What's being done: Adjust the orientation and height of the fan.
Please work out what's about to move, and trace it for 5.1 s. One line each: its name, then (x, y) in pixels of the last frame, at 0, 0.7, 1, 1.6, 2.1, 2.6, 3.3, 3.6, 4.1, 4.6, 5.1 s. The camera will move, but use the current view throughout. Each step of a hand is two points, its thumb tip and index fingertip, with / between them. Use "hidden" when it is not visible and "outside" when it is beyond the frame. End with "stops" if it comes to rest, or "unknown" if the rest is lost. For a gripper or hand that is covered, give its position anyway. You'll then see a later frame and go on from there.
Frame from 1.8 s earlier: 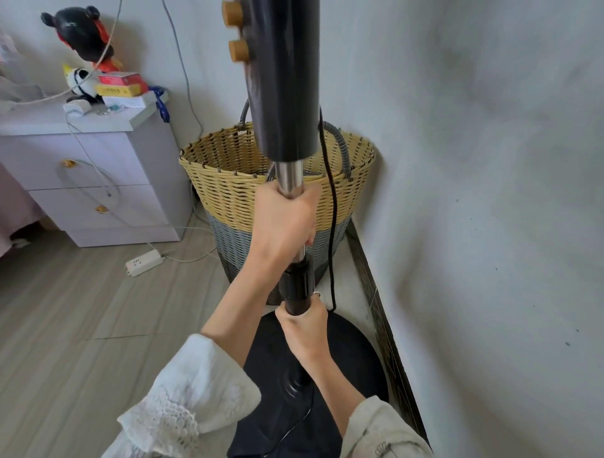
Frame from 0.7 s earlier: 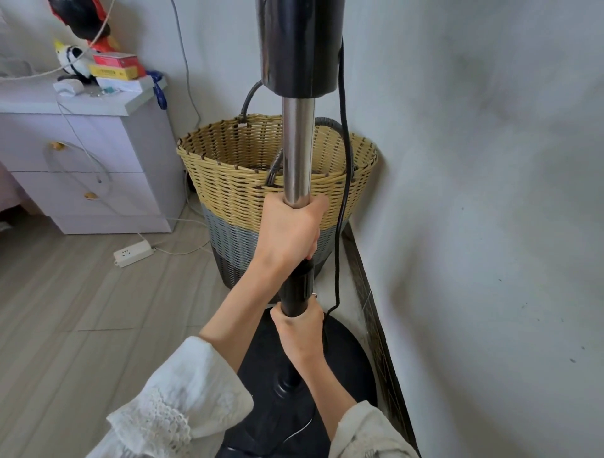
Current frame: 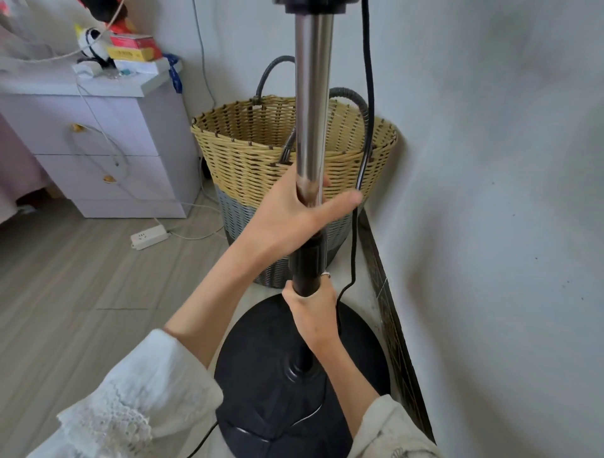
black pedestal fan: (311, 161) (315, 203) (311, 225) (315, 228) stops
left hand: (363, 192)/(329, 195) (339, 241)/(322, 220) (277, 231)/(271, 210) (314, 300)/(315, 278) (316, 297)/(316, 274) (314, 297)/(315, 279) (314, 296)/(315, 270) (315, 294)/(314, 272) stops
right hand: (283, 284)/(297, 278) (284, 286)/(299, 259) (320, 271)/(323, 231) (310, 252)/(309, 235) (290, 252)/(321, 238) (306, 256)/(320, 229) (308, 258)/(302, 226) (287, 244)/(314, 224) (288, 246)/(310, 216) (289, 246)/(309, 217) (297, 245)/(320, 224)

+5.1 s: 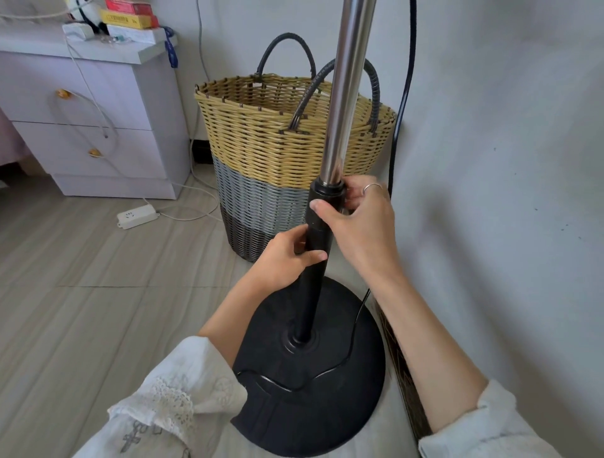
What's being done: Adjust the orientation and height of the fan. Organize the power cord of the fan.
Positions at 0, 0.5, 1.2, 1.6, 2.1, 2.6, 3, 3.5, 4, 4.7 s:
black pedestal fan: (327, 192) (325, 192) (328, 193) (329, 191) (327, 191) (330, 174) (352, 56) outside hidden hidden
black fan power cord: (364, 297) (364, 297) (364, 297) (364, 297) (364, 297) (364, 297) (427, 121) hidden hidden hidden
left hand: (326, 252)/(326, 237) (325, 253)/(325, 238) (327, 255)/(327, 236) (327, 255)/(327, 236) (325, 254)/(326, 233) (325, 253)/(331, 233) (355, 147)/(353, 126) outside unknown
right hand: (315, 198)/(336, 180) (306, 201)/(332, 186) (312, 203)/(326, 180) (310, 207)/(324, 179) (307, 203)/(325, 177) (359, 175)/(355, 205) (395, 47)/(365, 73) outside unknown

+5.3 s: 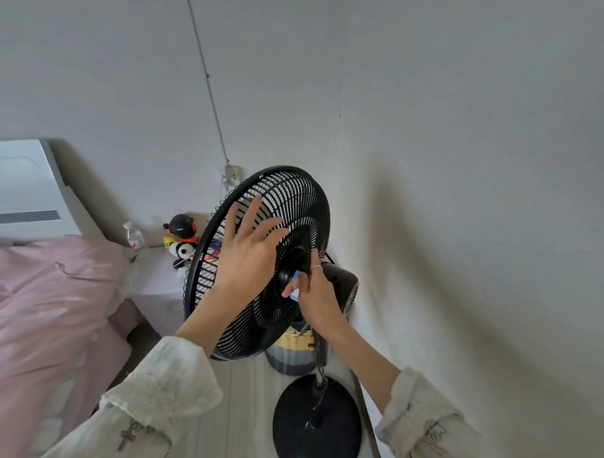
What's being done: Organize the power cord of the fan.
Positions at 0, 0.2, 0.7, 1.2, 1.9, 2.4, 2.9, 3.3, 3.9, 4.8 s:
black pedestal fan: (283, 283) (281, 280) (282, 283) (291, 289) (287, 287) (292, 289) (287, 295) (288, 294) (287, 291) (292, 292)
black fan power cord: (328, 259) (347, 320) (304, 307) (305, 338) (365, 360) (391, 312) (340, 358) (310, 330) (315, 346) (379, 292)
left hand: (263, 246)/(280, 233) (260, 243)/(277, 233) (302, 278)/(311, 253) (293, 276)/(307, 260) (282, 289)/(302, 266) (292, 281)/(309, 265) (289, 281)/(312, 261) (311, 283)/(314, 266) (307, 280)/(316, 262) (310, 279)/(320, 264)
right hand: (303, 274)/(314, 250) (312, 278)/(303, 280) (292, 309)/(282, 304) (307, 344)/(298, 349) (343, 328)/(340, 336) (338, 268)/(340, 271) (320, 310)/(315, 286) (312, 334)/(308, 306) (321, 356)/(323, 366) (349, 276)/(349, 274)

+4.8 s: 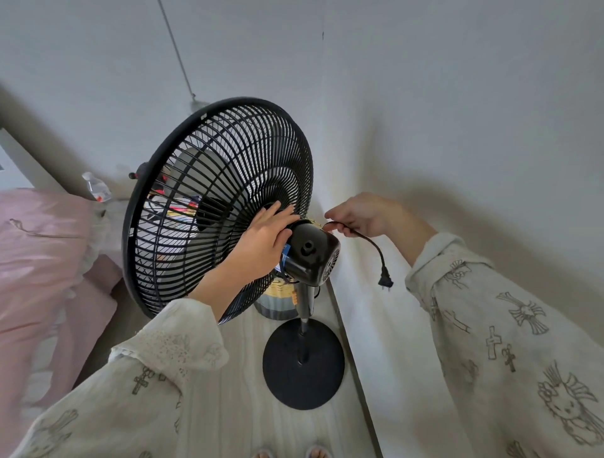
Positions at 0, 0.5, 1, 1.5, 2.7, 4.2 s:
black pedestal fan: (266, 241) (268, 241) (266, 241) (266, 239) (263, 248) (249, 239)
black fan power cord: (363, 237) (347, 228) (305, 250) (305, 267) (290, 270) (279, 245)
left hand: (286, 226)/(297, 209) (289, 223)/(298, 209) (286, 223)/(306, 207) (301, 233)/(310, 212) (297, 252)/(306, 232) (232, 129)/(228, 90)
right hand: (330, 221)/(330, 219) (320, 219)/(325, 214) (303, 262)/(303, 251) (300, 291)/(300, 291) (323, 213)/(314, 232) (299, 220)/(299, 209)

